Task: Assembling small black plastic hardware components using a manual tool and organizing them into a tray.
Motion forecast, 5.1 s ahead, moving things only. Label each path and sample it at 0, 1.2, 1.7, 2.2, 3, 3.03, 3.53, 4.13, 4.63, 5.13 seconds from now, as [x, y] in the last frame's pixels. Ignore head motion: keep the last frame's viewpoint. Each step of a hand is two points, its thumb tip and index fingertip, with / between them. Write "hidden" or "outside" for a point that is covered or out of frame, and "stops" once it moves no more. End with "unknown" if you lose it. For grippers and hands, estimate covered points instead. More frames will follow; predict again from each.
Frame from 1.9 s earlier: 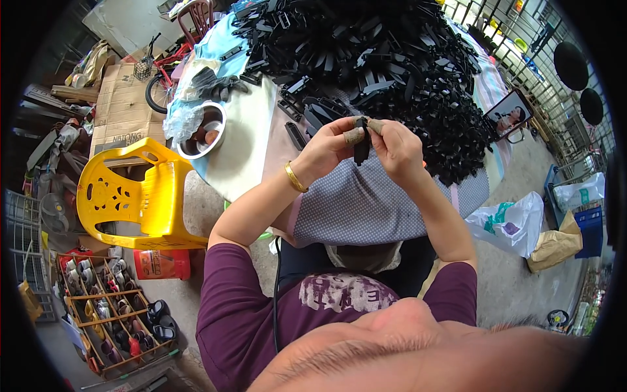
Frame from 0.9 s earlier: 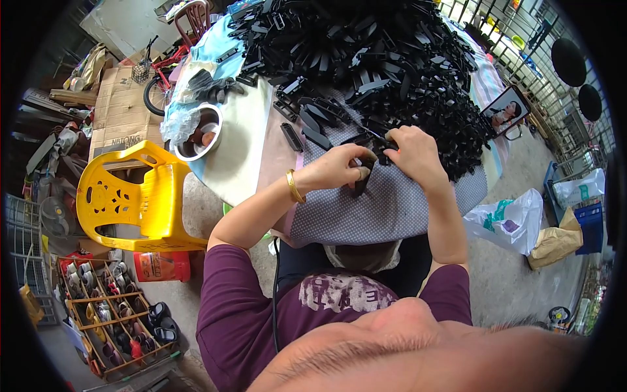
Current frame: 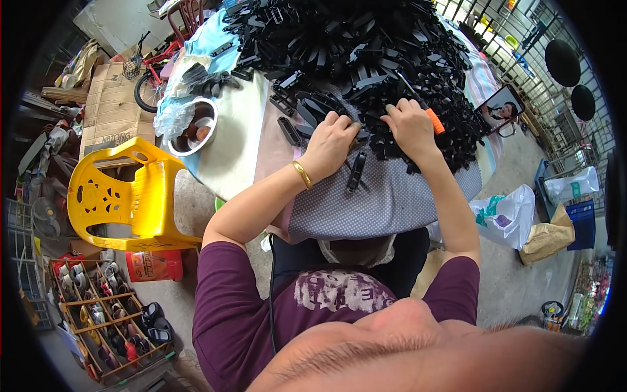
black plastic clip: hidden [301, 223] [276, 233] [322, 203] [359, 139] [361, 137] [367, 146] [360, 152] [366, 154] [366, 156]
left hand: [351, 142]/[356, 128] [300, 231]/[310, 207] [270, 229]/[277, 222] [324, 210]/[337, 195] [367, 147]/[366, 125] [368, 144]/[368, 128] [361, 134]/[370, 132] [361, 144]/[369, 128] stops
right hand: [385, 119]/[388, 111] [376, 177]/[359, 163] [374, 175]/[371, 168] [391, 189]/[375, 175] [384, 127]/[378, 122] [384, 127]/[378, 122] [379, 139]/[384, 135] [375, 147]/[380, 141] [376, 148]/[379, 140] [363, 165]/[370, 142]

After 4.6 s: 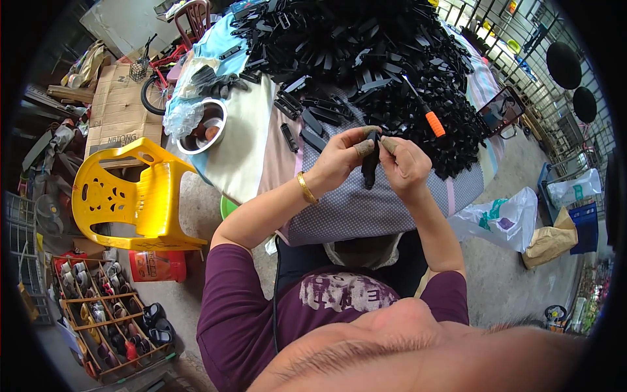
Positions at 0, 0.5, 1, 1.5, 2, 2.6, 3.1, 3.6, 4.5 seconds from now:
black plastic clip: [369, 178] [369, 178] [369, 178] [372, 191] stops
black plastic clip: [370, 154] [371, 156] [390, 172] [382, 188] stops
black plastic clip: hidden hidden [313, 141] [313, 141] [313, 141] [319, 145] [354, 136] [356, 134] [362, 144]
left hand: [367, 143]/[376, 130] [365, 146]/[373, 134] [365, 146]/[369, 129] [365, 175]/[374, 160] [369, 178]/[378, 158] [311, 147]/[317, 136] [352, 133]/[356, 128] [355, 130]/[359, 120] [356, 131]/[366, 123]
right hand: [380, 147]/[383, 140] [368, 164]/[375, 141] [388, 177]/[393, 158] [383, 191]/[386, 173] [384, 193]/[384, 178] [387, 160]/[388, 155] [376, 122]/[372, 111] [371, 129]/[370, 120] [370, 133]/[371, 126]

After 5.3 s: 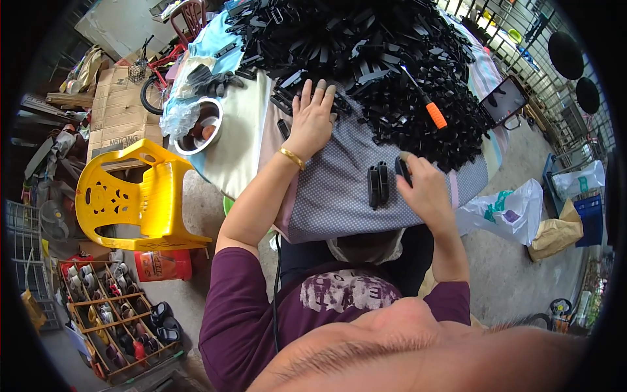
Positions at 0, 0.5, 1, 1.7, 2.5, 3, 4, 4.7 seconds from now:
black plastic clip: [403, 171] [394, 188] stops
black plastic clip: hidden [344, 108] [343, 108] [367, 130] [363, 135] [404, 139] [404, 189] [404, 189]
black plastic clip: hidden hidden hidden hidden hidden hidden [329, 116] [345, 122]
left hand: [329, 113]/[331, 88] [334, 118]/[336, 103] [336, 103]/[343, 102] [358, 126]/[371, 115] [360, 135]/[371, 121] [366, 133]/[369, 108] [332, 107]/[336, 91] [339, 115]/[349, 99]
right hand: [400, 176]/[402, 156] [401, 154]/[404, 148] [389, 129]/[394, 120] [377, 117]/[377, 110] [370, 140]/[373, 124] [400, 154]/[406, 130] [400, 139]/[399, 133] [363, 123]/[361, 112]

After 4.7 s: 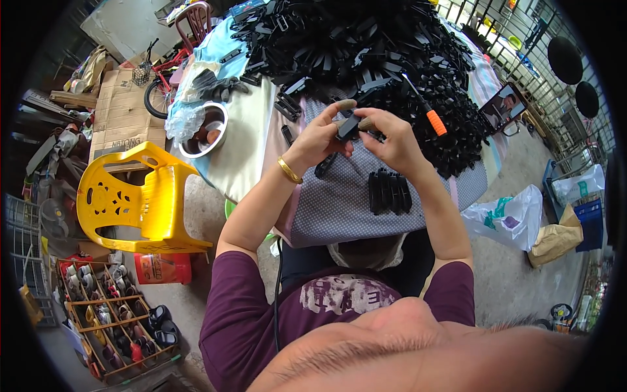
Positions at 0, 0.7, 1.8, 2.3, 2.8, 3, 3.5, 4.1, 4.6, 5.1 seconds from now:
black plastic clip: [348, 128] [363, 132] [407, 161] [413, 191] stops
black plastic clip: [325, 165] [325, 165] [325, 165] [339, 153] [361, 152] [358, 149] [374, 142] [376, 150] [373, 154] [428, 189]
left hand: [341, 122]/[351, 106] [359, 135]/[366, 115] [390, 180]/[400, 139] [341, 163]/[341, 137] [356, 138]/[368, 130] [352, 133]/[366, 125] [364, 149]/[373, 138] [368, 146]/[382, 134] [373, 153]/[384, 140] [341, 140]/[349, 122]
right hand: [365, 130]/[363, 119] [376, 126]/[379, 120] [404, 170]/[411, 148] [412, 191]/[415, 178] [416, 167]/[416, 162] [417, 151]/[421, 148] [384, 145]/[381, 134] [388, 141]/[390, 132] [381, 160]/[383, 140] [429, 196]/[432, 180]

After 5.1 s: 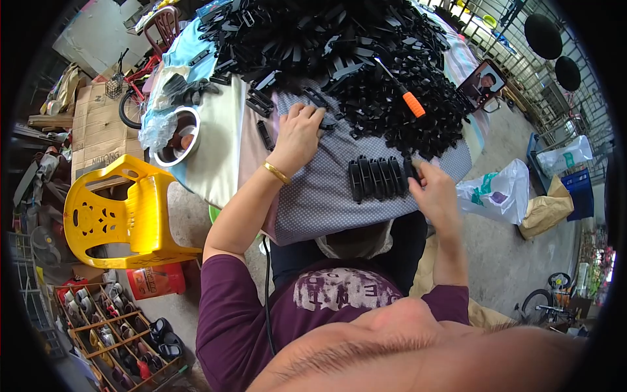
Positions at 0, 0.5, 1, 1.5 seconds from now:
black plastic clip: [323, 124] [334, 129] [345, 136] [351, 142]
left hand: [317, 130]/[323, 111] [332, 121]/[340, 121] [338, 128]/[353, 120] [344, 137]/[355, 123]
right hand: [413, 178]/[415, 162] [411, 152]/[409, 144] [383, 136]/[384, 129] [367, 133]/[369, 131]

